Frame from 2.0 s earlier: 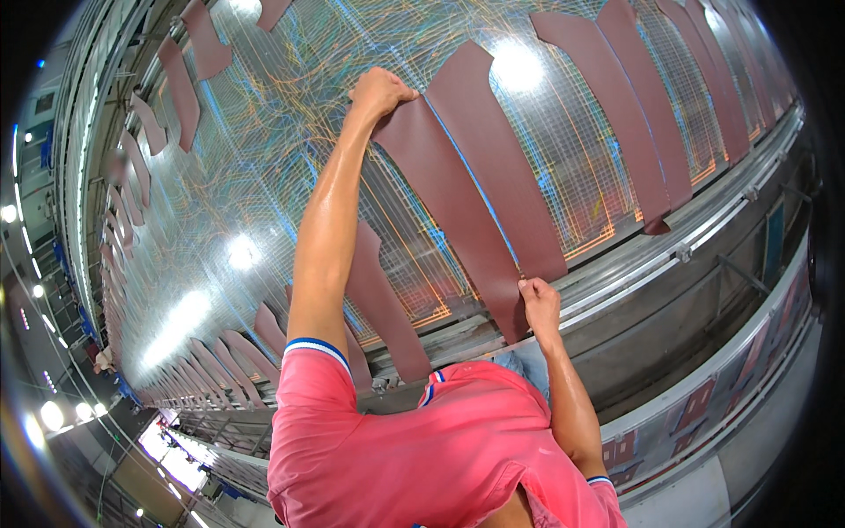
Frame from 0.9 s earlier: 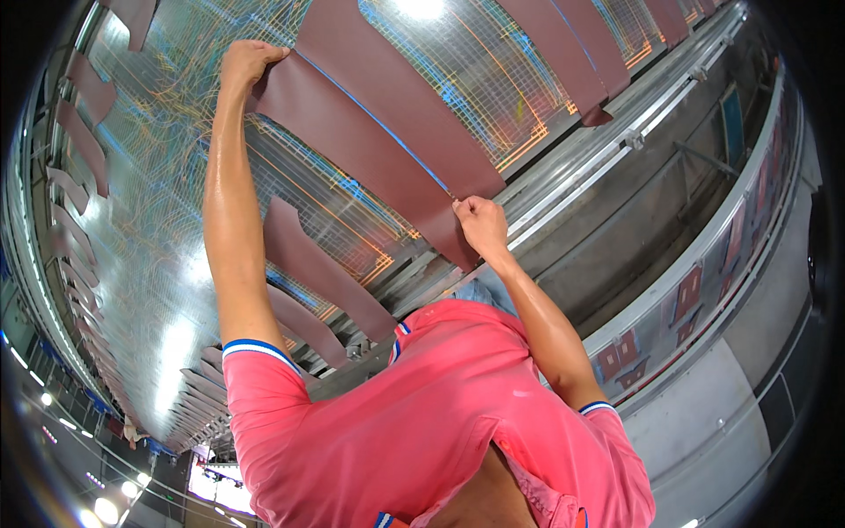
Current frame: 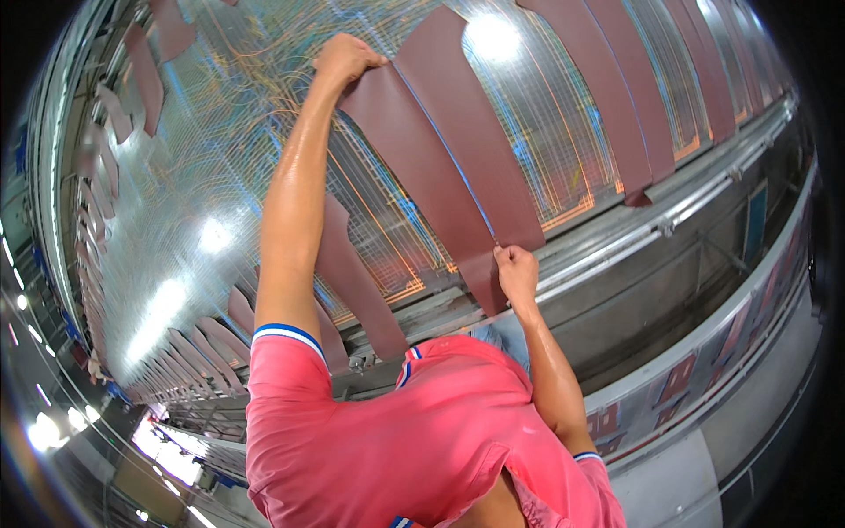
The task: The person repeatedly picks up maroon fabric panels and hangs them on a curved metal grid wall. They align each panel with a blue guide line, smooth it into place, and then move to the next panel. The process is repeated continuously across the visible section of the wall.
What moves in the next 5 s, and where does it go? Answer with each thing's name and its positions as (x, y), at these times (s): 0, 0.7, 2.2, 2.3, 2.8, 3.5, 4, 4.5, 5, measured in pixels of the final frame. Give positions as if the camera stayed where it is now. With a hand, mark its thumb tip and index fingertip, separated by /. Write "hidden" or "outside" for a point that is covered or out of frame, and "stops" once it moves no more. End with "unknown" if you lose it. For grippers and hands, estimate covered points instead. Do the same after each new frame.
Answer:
maroon fabric panel: (425, 178) (421, 176) (428, 187) (426, 185) (413, 170) (432, 196) stops
left hand: (384, 61)/(371, 64) (385, 61)/(372, 64) (444, 140)/(403, 94) (434, 117)/(390, 74) (497, 251)/(491, 206) (490, 285)/(482, 263) (491, 277)/(473, 255) (390, 301)/(363, 293) (400, 307)/(380, 292)
right hand: (498, 247)/(501, 259) (500, 247)/(504, 260) (501, 246)/(504, 259) (502, 246)/(505, 259) (504, 254)/(516, 263) (494, 272)/(494, 256) (505, 244)/(504, 220) (458, 277)/(456, 267) (374, 290)/(368, 280)

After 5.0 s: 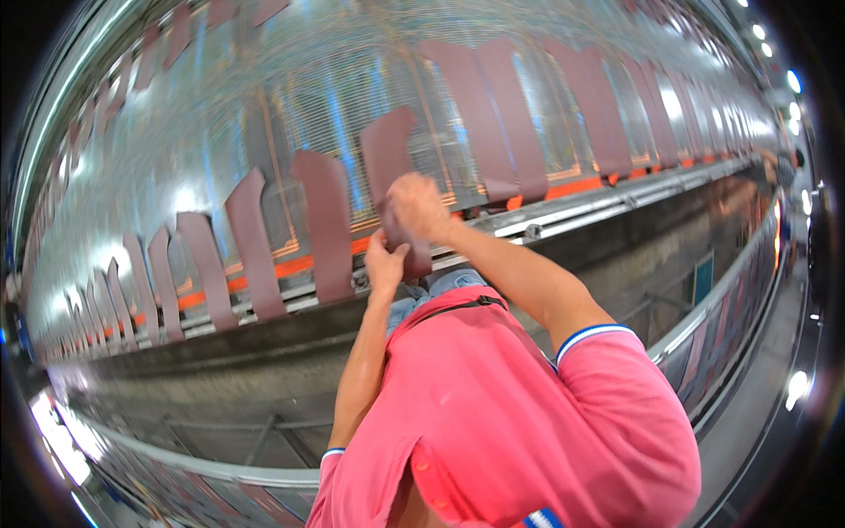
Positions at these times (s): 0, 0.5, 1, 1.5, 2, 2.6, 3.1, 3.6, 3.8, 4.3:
maroon fabric panel: (392, 174) (400, 197) (393, 145) (376, 151) (376, 154) (378, 155) stops
left hand: (404, 245)/(386, 231) (413, 255)/(399, 246) (400, 229)/(404, 228) (382, 228)/(385, 230) (380, 235)/(385, 240) stops
right hand: (397, 202)/(394, 193) (389, 136)/(386, 132) (370, 69)/(374, 70) (343, 74)/(348, 75) stops

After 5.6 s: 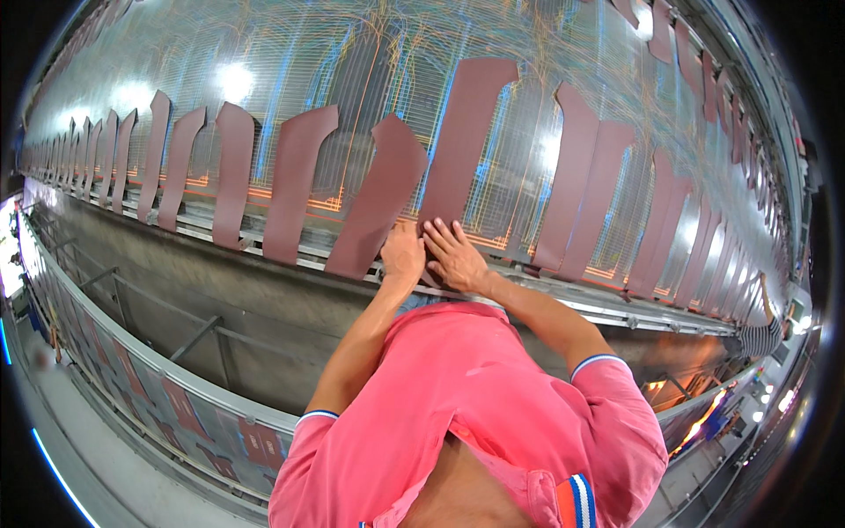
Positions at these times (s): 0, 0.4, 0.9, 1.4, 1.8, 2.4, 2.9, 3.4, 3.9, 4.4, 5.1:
maroon fabric panel: (379, 195) (379, 195) (397, 203) (390, 215) (401, 244) (404, 164) (401, 150) stops
left hand: (426, 236)/(415, 233) (429, 250)/(425, 243) (375, 218)/(371, 209) (354, 115)/(363, 120) (407, 211)/(445, 206) (425, 63)/(428, 62) (437, 66)/(437, 60) (448, 62)/(443, 60) stops
right hand: (432, 261)/(427, 230) (437, 256)/(445, 251) (415, 246)/(416, 240) (379, 270)/(378, 263) (404, 316)/(411, 315) (420, 251)/(419, 255) (400, 235)/(397, 237) (407, 232)/(399, 237) stops

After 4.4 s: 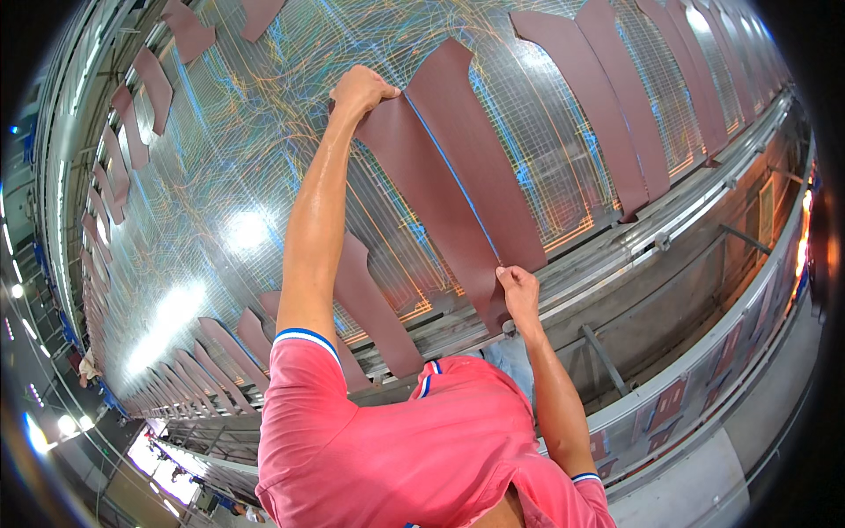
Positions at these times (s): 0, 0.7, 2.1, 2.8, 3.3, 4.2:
maroon fabric panel: (433, 205) (435, 203) (435, 204) (440, 205) (451, 216) (423, 189)
left hand: (397, 94)/(384, 97) (393, 92)/(381, 92) (395, 92)/(381, 93) (418, 116)/(383, 88) (446, 159)/(426, 126) (484, 273)/(495, 238)

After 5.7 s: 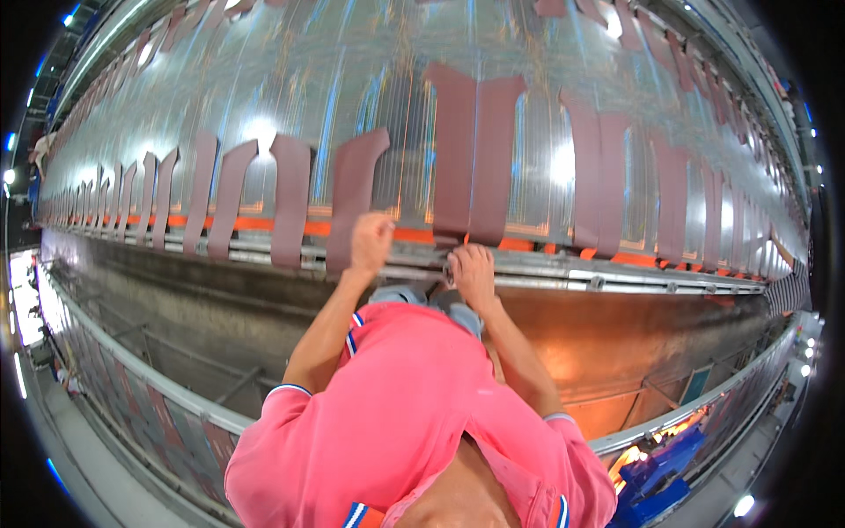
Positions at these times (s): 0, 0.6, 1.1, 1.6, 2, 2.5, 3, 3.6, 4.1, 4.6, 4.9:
maroon fabric panel: (351, 195) (351, 195) (351, 195) (351, 195) (353, 202) (354, 203) (353, 173) (346, 151) stops
left hand: (389, 227)/(388, 221) (321, 237)/(323, 234) (331, 219)/(333, 217) (355, 239)/(342, 239) (353, 251)/(347, 236) (356, 253)/(354, 243) (350, 239)/(355, 239) (332, 216)/(336, 221) (330, 223)/(335, 232) stops
right hand: (452, 258)/(457, 254) (442, 238)/(453, 240) (475, 241)/(481, 242) (451, 212)/(454, 209) (361, 155)/(352, 146) (363, 158)/(364, 157) (369, 105)/(369, 103) (355, 80)/(362, 81) stops

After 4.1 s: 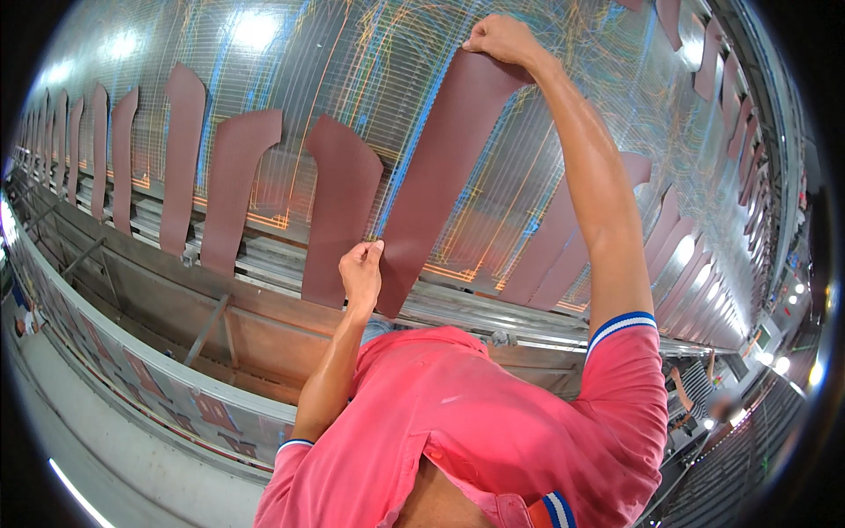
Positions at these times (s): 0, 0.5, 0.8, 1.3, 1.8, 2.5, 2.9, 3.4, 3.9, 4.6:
maroon fabric panel: (440, 169) (439, 169) (439, 169) (430, 174) (429, 174) (433, 173) (439, 173) (425, 205) (428, 210) (438, 215)
left hand: (378, 242)/(380, 249) (376, 241)/(378, 251) (376, 241)/(377, 254) (378, 239)/(379, 250) (378, 237)/(379, 252) (375, 238)/(377, 253) (374, 237)/(374, 255) (378, 236)/(373, 241) (378, 274)/(376, 262) (335, 231)/(321, 222)
right hand: (465, 45)/(477, 45) (461, 47)/(474, 47) (460, 45)/(473, 43) (465, 45)/(483, 43) (467, 44)/(487, 45) (463, 44)/(483, 42) (441, 93)/(463, 63) (418, 147)/(432, 103) (385, 280)/(381, 256) (373, 269)/(374, 257)

